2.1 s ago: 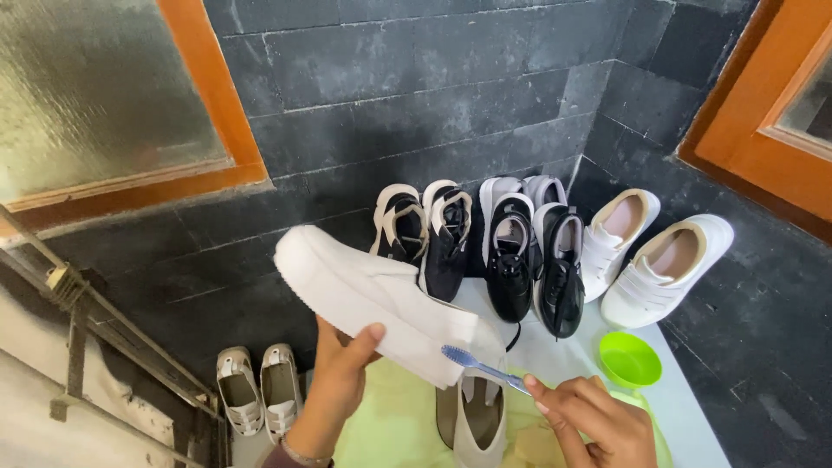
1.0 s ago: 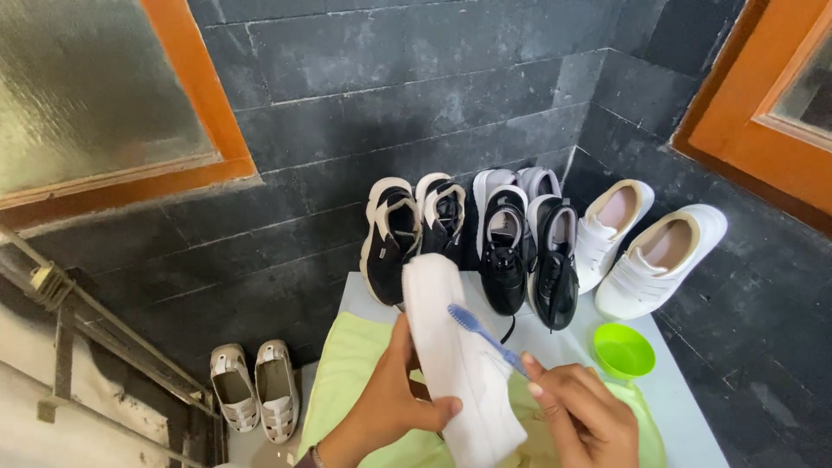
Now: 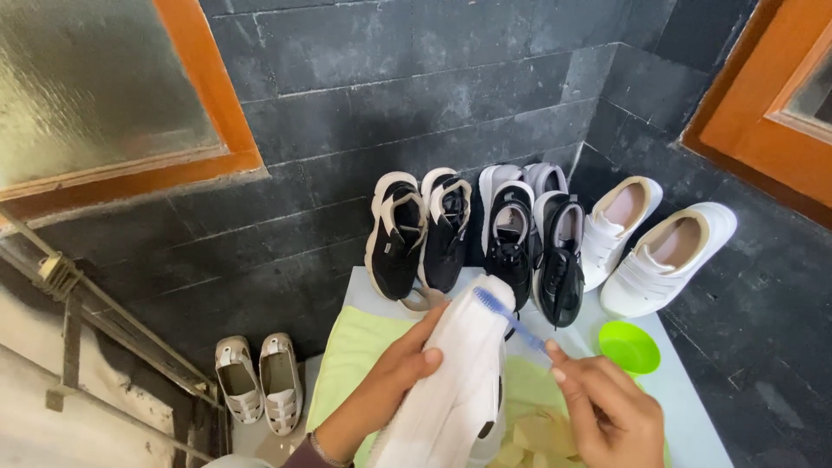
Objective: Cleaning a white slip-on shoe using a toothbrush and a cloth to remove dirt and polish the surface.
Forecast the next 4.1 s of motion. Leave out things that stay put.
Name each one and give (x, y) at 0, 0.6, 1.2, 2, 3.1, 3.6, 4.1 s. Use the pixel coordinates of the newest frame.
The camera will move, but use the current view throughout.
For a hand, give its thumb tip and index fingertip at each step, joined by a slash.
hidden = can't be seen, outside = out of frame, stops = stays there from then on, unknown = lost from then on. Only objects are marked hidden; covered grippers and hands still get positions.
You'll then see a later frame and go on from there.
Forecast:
white slip-on shoe: (449, 380) (431, 365) (420, 355) (407, 347) (391, 340) (403, 349) (407, 349)
blue toothbrush: (517, 325) (483, 370) (467, 401) (450, 430) (473, 387) (472, 376) (451, 410)
left hand: (432, 352)/(450, 310) (416, 332)/(429, 292) (390, 317)/(418, 298) (369, 308)/(389, 308) (325, 320)/(384, 291) (329, 326)/(393, 302) (333, 326)/(399, 305)
right hand: (558, 392)/(549, 392) (531, 415)/(523, 414) (513, 426)/(520, 437) (507, 447)/(493, 434) (523, 421)/(524, 413) (519, 411)/(517, 418) (506, 434)/(502, 423)

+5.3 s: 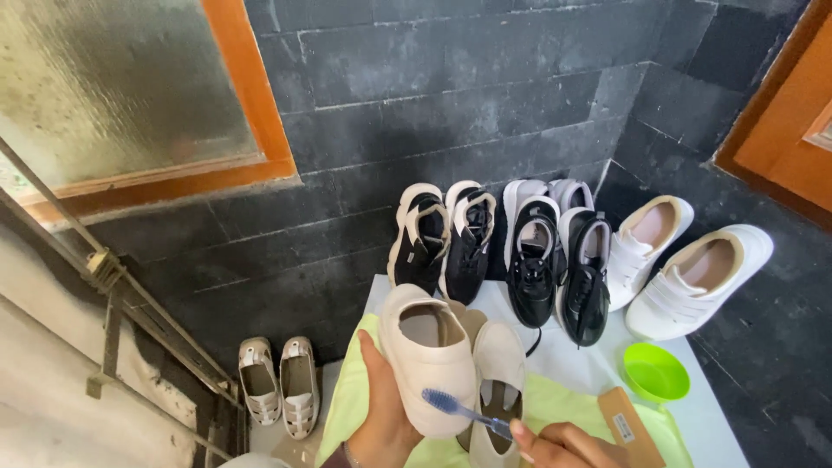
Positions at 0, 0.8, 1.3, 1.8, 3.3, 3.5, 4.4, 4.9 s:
white slip-on shoe: (428, 359) (406, 349) (383, 321) (418, 336) (481, 374) (487, 385) (457, 361) (432, 343)
blue toothbrush: (477, 417) (486, 406) (495, 390) (474, 440) (524, 366) (548, 355) (491, 408) (489, 407)
left hand: (351, 331)/(411, 307) (337, 329)/(386, 303) (319, 310)/(356, 291) (378, 299)/(403, 286) (451, 343)/(469, 337) (463, 353)/(477, 345) (414, 319)/(443, 313) (385, 305)/(411, 300)
right hand: (524, 445)/(521, 441) (541, 432)/(535, 427) (548, 425)/(537, 416) (541, 445)/(518, 433) (601, 403)/(581, 399) (613, 408)/(596, 403) (543, 431)/(544, 438) (545, 427)/(546, 436)

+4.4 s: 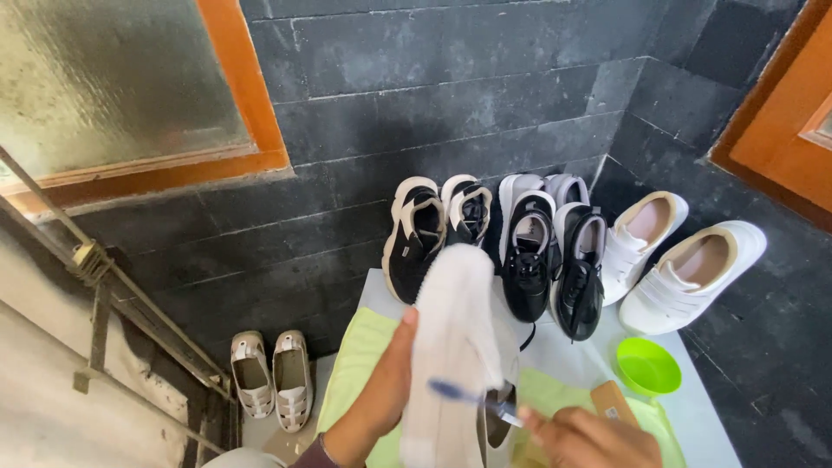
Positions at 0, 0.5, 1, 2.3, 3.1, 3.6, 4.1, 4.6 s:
white slip-on shoe: (450, 358) (426, 339) (428, 334) (358, 310) (389, 320) (392, 323) (392, 322) (403, 330)
blue toothbrush: (484, 404) (482, 403) (488, 384) (464, 399) (458, 387) (458, 388) (456, 385) (461, 381)
left hand: (407, 315)/(437, 309) (378, 300)/(405, 296) (387, 301)/(417, 291) (301, 316)/(340, 281) (325, 319)/(362, 289) (327, 322)/(363, 285) (331, 320)/(365, 286) (342, 324)/(377, 296)
right hand: (535, 428)/(536, 435) (536, 424)/(537, 433) (545, 415)/(531, 406) (519, 437)/(503, 411) (511, 428)/(495, 406) (509, 421)/(500, 412) (511, 424)/(495, 405) (512, 423)/(499, 401)

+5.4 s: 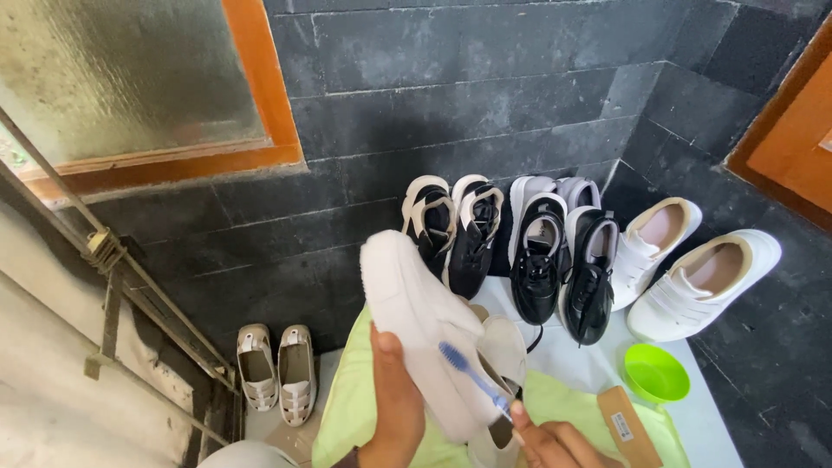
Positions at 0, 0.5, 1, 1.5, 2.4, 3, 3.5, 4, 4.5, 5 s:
white slip-on shoe: (429, 338) (461, 359) (462, 374) (463, 372) (439, 355) (439, 350) (435, 344) (425, 334) (422, 336) (426, 343)
blue toothbrush: (481, 382) (491, 398) (529, 364) (550, 346) (469, 412) (488, 386) (480, 405) (478, 414) (481, 399) (476, 394)
left hand: (385, 340)/(400, 308) (406, 341)/(434, 335) (404, 338)/(439, 336) (406, 334)/(437, 332) (415, 310)/(442, 318) (423, 310)/(431, 312) (413, 303)/(424, 308) (387, 288)/(408, 285) (386, 285)/(412, 287) (391, 288)/(413, 294)
right hand: (529, 430)/(522, 405) (546, 433)/(551, 431) (581, 422)/(578, 423) (588, 402)/(585, 420) (526, 441)/(518, 434) (544, 423)/(533, 417) (533, 438)/(523, 430) (534, 442)/(525, 435) (537, 432)/(525, 424) (525, 429)/(526, 431)

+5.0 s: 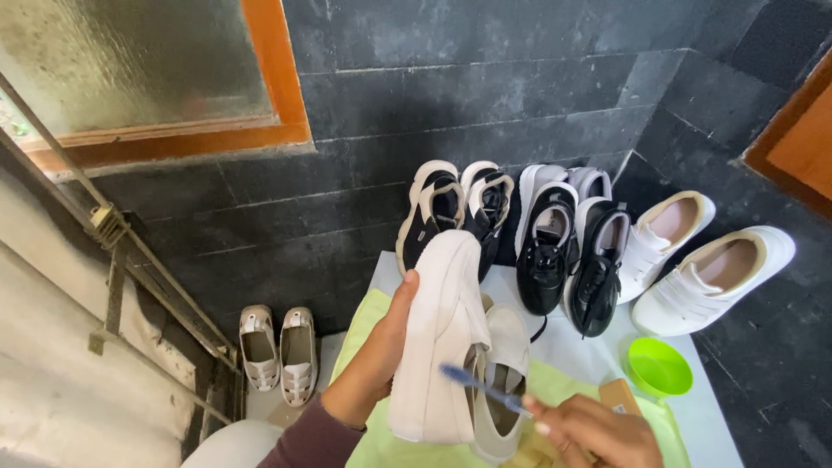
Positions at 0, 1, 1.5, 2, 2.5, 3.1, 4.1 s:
white slip-on shoe: (439, 338) (421, 322) (427, 335) (429, 331) (485, 376) (569, 379) (538, 351)
blue toothbrush: (490, 391) (499, 391) (494, 395) (563, 348) (602, 357) (683, 364) (716, 368)
left hand: (406, 282)/(427, 287) (366, 288)/(422, 274) (375, 295)/(432, 278) (367, 304)/(427, 279) (397, 355)/(458, 320) (518, 440)/(500, 465) (410, 335)/(541, 307)
right hand: (541, 428)/(541, 430) (550, 432)/(540, 417) (538, 425)/(548, 443) (571, 415)/(572, 379) (544, 393)/(573, 372) (562, 439)/(634, 370) (751, 405)/(733, 378)

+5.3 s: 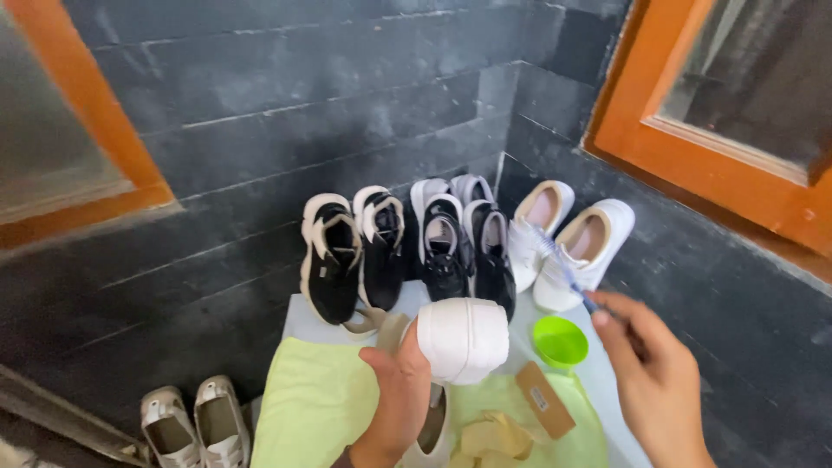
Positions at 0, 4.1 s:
white slip-on shoe: (462, 341) (318, 398)
blue toothbrush: (572, 282) (419, 411)
left hand: (359, 352)/(452, 300) (303, 346)/(312, 384)
right hand: (597, 329)/(589, 310) (473, 434)/(475, 417)

